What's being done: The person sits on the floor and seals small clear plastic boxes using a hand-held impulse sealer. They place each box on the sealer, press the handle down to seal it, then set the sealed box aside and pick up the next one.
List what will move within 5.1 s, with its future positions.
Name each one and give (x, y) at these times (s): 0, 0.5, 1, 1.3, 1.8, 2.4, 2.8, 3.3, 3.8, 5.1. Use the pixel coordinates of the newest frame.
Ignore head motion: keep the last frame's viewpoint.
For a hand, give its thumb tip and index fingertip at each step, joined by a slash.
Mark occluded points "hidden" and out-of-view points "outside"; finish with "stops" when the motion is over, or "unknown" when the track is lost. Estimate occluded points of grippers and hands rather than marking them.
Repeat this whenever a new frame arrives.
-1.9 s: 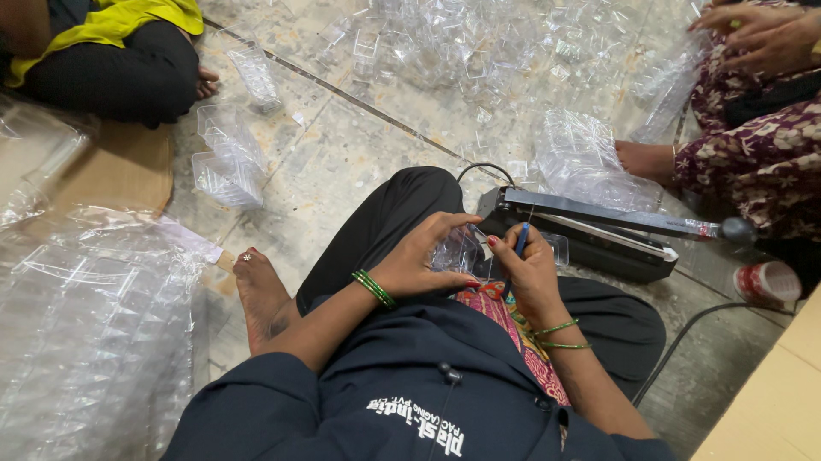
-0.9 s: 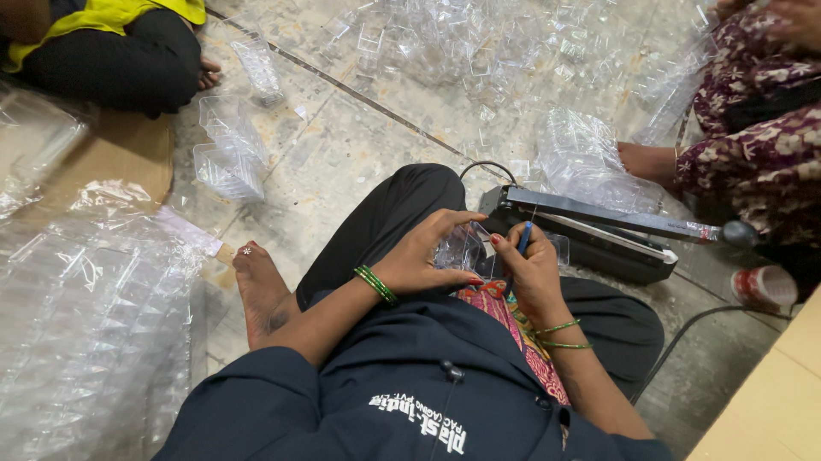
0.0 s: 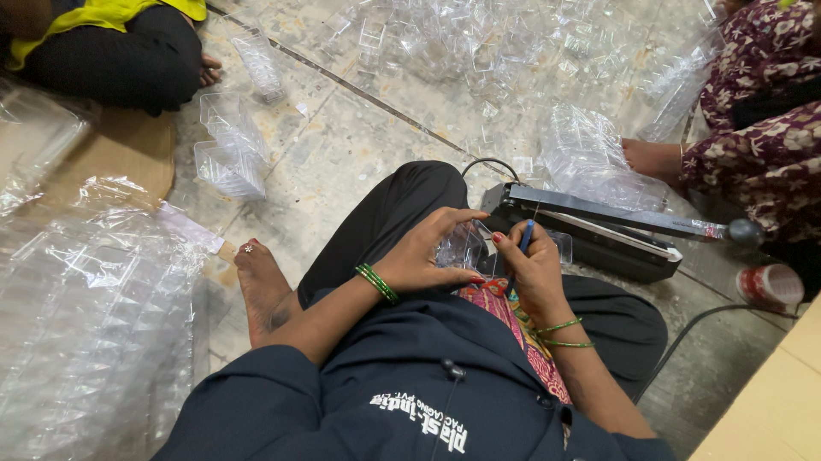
small clear plastic box: (467, 248) (467, 249) (468, 249) (468, 249) (468, 249) (469, 249) (469, 249) (469, 248) (468, 249) (440, 232)
left hand: (474, 283)/(483, 214) (474, 283)/(482, 215) (474, 282)/(483, 215) (475, 281)/(484, 214) (475, 281)/(483, 215) (475, 281)/(485, 214) (476, 280)/(484, 214) (476, 280)/(485, 214) (476, 280)/(485, 215) (443, 254)/(461, 193)

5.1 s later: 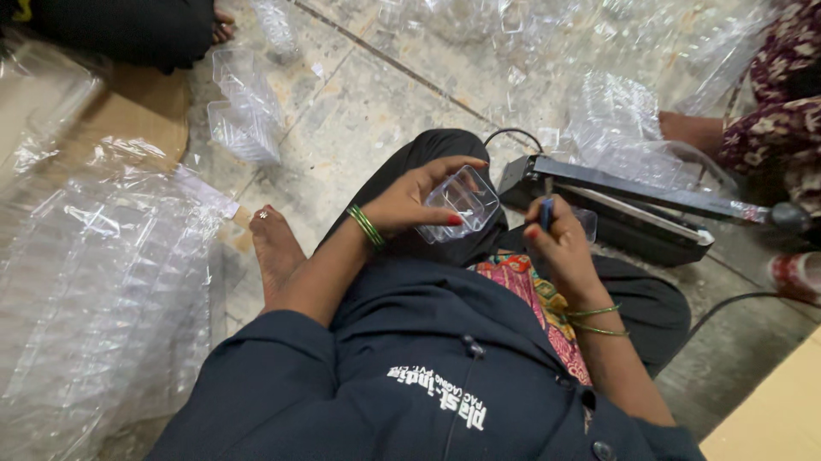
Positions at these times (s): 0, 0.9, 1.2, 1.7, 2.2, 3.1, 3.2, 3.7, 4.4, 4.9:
blue-handled knife: (546, 211) (507, 232) (507, 237) (528, 222) (527, 224) (554, 218) (554, 218) (544, 223) (548, 220) (563, 208)
small clear plastic box: (459, 204) (451, 230) (452, 221) (475, 202) (476, 195) (496, 232) (494, 233) (487, 224) (459, 189) (378, 158)
left hand: (462, 227)/(483, 163) (453, 245)/(504, 208) (455, 234)/(496, 194) (490, 234)/(502, 164) (491, 231)/(496, 154) (499, 267)/(522, 206) (500, 268)/(521, 206) (499, 256)/(517, 193) (480, 215)/(474, 151) (405, 167)/(377, 124)
right hand: (526, 228)/(533, 218) (479, 267)/(507, 233) (486, 246)/(504, 236) (490, 248)/(532, 232) (499, 237)/(529, 239) (525, 214)/(524, 220) (521, 215)/(524, 223) (510, 224)/(514, 230) (515, 225)/(519, 225) (532, 213)/(536, 215)

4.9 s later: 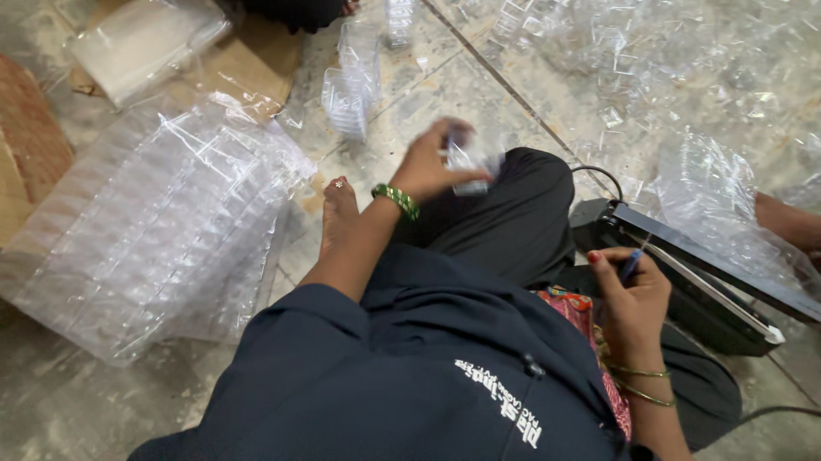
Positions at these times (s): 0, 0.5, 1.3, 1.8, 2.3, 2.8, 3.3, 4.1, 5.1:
blue-handled knife: (631, 262) (632, 262) (613, 262) (574, 248) (568, 256) (559, 262) (562, 259) (615, 254) (607, 267)
small clear plastic box: (471, 163) (394, 158) (433, 129) stops
small clear plastic box: hidden hidden hidden hidden (578, 159) (578, 159) (563, 143) (568, 243) (567, 247)
left hand: (483, 178)/(467, 130) (417, 163)/(380, 137) (454, 147)/(412, 112) (460, 177)/(438, 163) (551, 168)/(535, 134) (552, 182)/(557, 154) (571, 155)/(561, 138) (559, 274)/(573, 216) (556, 267)/(587, 232)
right hand: (597, 258)/(600, 261) (597, 256)/(600, 258) (585, 259)/(586, 258) (554, 248)/(551, 250) (548, 261)/(545, 256) (538, 269)/(534, 262) (543, 267)/(539, 259) (588, 253)/(595, 235) (567, 283)/(604, 287)

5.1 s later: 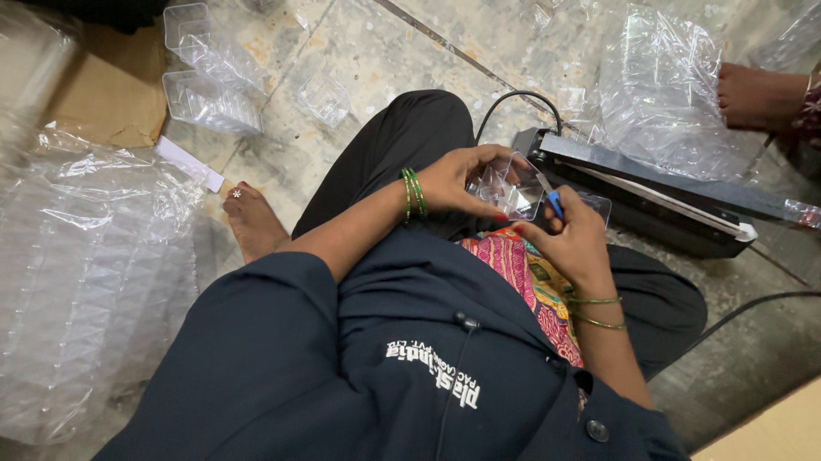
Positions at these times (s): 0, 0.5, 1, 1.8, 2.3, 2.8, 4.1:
blue-handled knife: (554, 201) (560, 200) (618, 207) (614, 192) (521, 203) (514, 215) (580, 176)
small clear plastic box: (508, 190) (515, 188) (572, 203) (573, 215) (577, 220) hidden hidden
left hand: (497, 217)/(523, 168) (508, 220)/(524, 167) (505, 226)/(524, 147) (509, 207)/(517, 148) (521, 90)/(513, 52) outside (510, 142)/(522, 175)
right hand: (515, 229)/(556, 222) (522, 213)/(550, 184) (568, 222)/(605, 186) (570, 212)/(610, 186) (501, 214)/(494, 203) (495, 228)/(489, 220) (557, 168)/(555, 158)

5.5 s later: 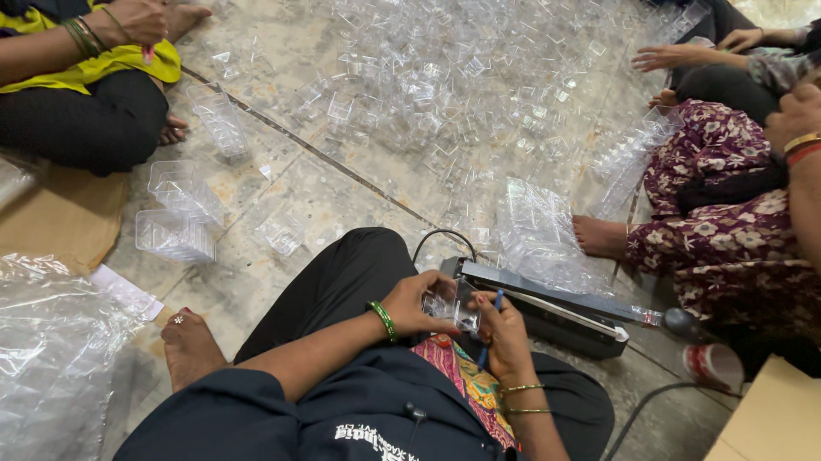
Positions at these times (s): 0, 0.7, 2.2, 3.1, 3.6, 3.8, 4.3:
blue-handled knife: (495, 311) (491, 311) (495, 314) (479, 326) (487, 321) stops
left hand: (453, 329)/(451, 288) (451, 322)/(446, 278) (447, 328)/(458, 285) (447, 326)/(453, 282) (446, 349)/(458, 291) (450, 348)/(458, 292) (458, 342)/(456, 287)
right hand: (482, 300)/(477, 295) (478, 303)/(472, 293) (459, 344)/(491, 326) (462, 325)/(482, 333) (462, 341)/(493, 337) (457, 344)/(494, 337) (455, 334)/(496, 332)

